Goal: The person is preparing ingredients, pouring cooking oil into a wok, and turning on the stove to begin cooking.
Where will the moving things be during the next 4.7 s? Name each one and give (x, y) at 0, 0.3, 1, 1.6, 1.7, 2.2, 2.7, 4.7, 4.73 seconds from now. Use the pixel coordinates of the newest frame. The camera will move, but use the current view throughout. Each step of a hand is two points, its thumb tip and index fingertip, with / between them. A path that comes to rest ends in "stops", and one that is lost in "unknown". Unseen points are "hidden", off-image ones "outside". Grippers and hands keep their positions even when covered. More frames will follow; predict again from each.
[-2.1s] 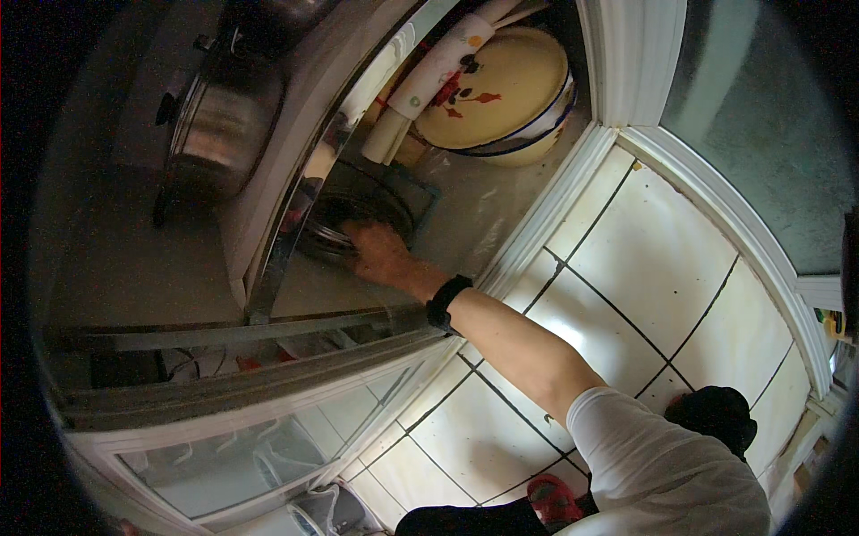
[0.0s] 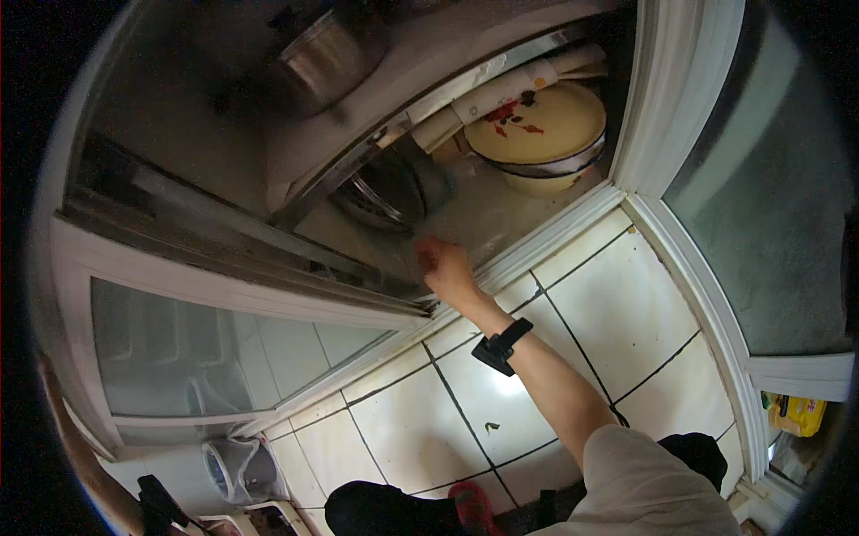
right hand: (428, 257)/(419, 250) (436, 294)/(431, 290) (459, 436)/(458, 428) unknown

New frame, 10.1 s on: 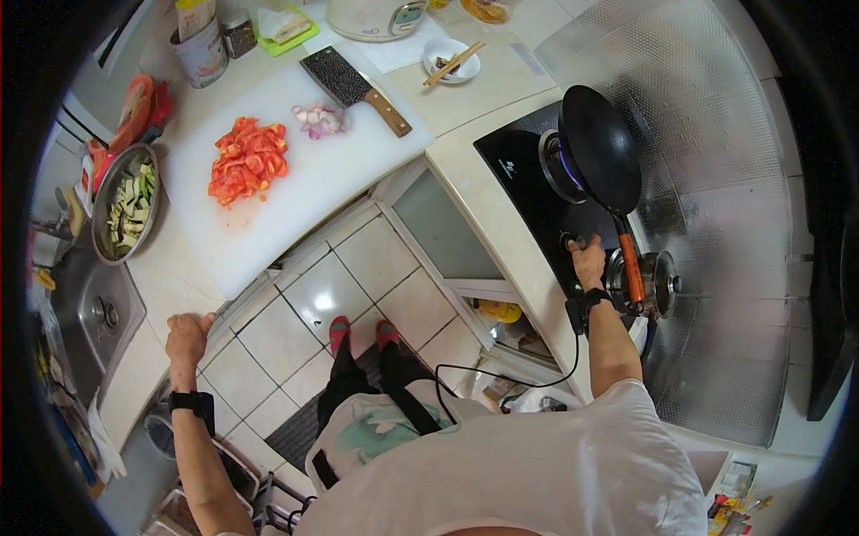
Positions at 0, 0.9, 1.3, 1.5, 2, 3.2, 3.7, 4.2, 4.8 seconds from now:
right hand: (573, 245)/(596, 238) (576, 246)/(597, 234) (575, 247)/(594, 233) (575, 248)/(594, 234) (571, 265)/(591, 251) (552, 336)/(574, 322) (557, 287)/(576, 276) (559, 261)/(582, 254) (558, 242)/(584, 240)

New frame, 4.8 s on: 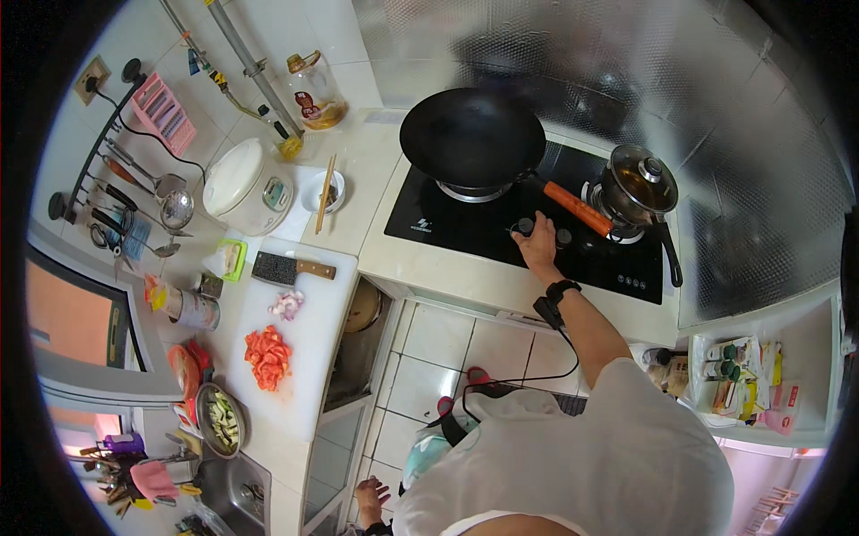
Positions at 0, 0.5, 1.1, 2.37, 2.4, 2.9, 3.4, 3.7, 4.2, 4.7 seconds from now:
left hand: (372, 477)/(376, 479) (382, 480)/(382, 481) (384, 478)/(384, 478) (382, 469)/(387, 473) (381, 468)/(386, 472) (358, 433)/(356, 435) (372, 404)/(364, 399) (380, 420)/(371, 413) (364, 412)/(355, 400) (353, 404)/(346, 393)
right hand: (517, 235)/(538, 211) (520, 234)/(539, 210) (522, 234)/(538, 210) (521, 235)/(538, 212) (521, 235)/(538, 212) (521, 272)/(533, 248) (538, 281)/(542, 260) (536, 285)/(538, 264) (521, 303)/(529, 281) (560, 300)/(573, 280)

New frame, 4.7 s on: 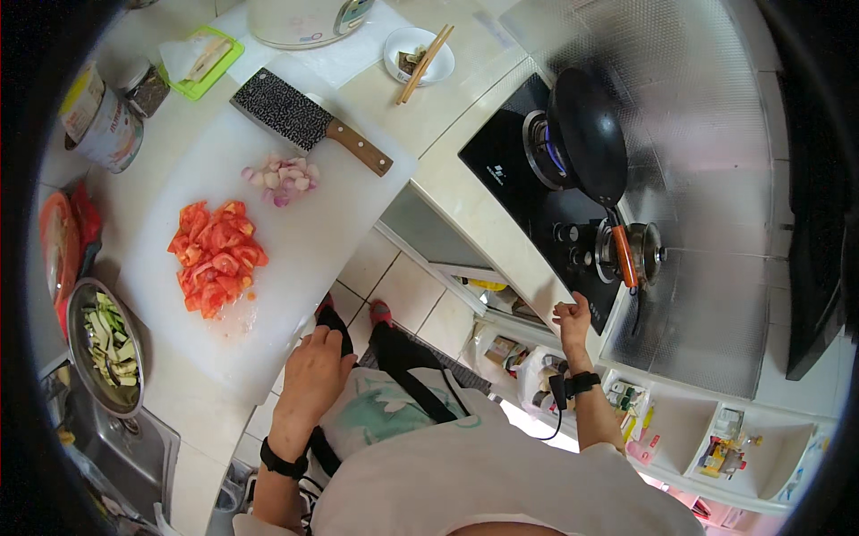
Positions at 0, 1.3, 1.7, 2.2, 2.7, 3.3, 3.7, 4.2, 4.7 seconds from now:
left hand: (350, 360)/(338, 341) (364, 366)/(347, 355) (366, 365)/(350, 354) (365, 366)/(348, 349) (360, 362)/(344, 345) (357, 360)/(342, 347) (356, 351)/(339, 339) (340, 333)/(325, 316) (338, 330)/(324, 311)
right hand: (559, 304)/(571, 292) (562, 228)/(578, 227) (569, 226)/(580, 227) (563, 229)/(580, 227) (562, 232)/(580, 231) (561, 234)/(578, 234) (557, 248)/(575, 243) (611, 276)/(636, 261) (605, 280)/(619, 265)

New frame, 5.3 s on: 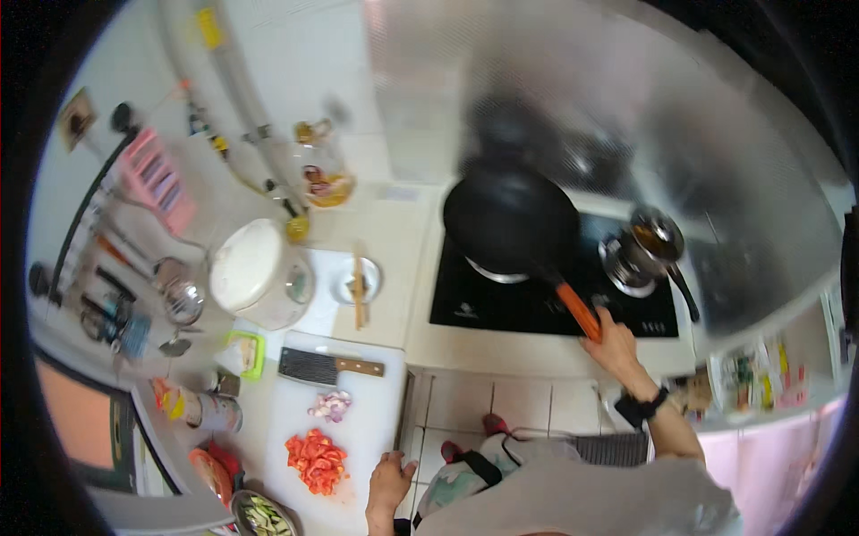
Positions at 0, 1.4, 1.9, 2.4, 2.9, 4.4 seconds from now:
black wok with orange handle: (511, 221) (538, 220) (538, 220) (538, 220) (538, 220) hidden
gold oil bottle cap: (303, 131) (303, 131) (303, 131) (314, 130) (316, 131) (322, 127)
left hand: (416, 466)/(403, 457) (352, 470)/(343, 462) (342, 466)/(326, 460) (349, 464)/(339, 463) (349, 461)/(347, 463) (359, 453)/(349, 454)
right hand: (588, 341)/(602, 309) (313, 170)/(322, 147) (314, 133)/(329, 119) (316, 124)/(327, 115) (318, 126)/(324, 120) (320, 125)/(317, 108)

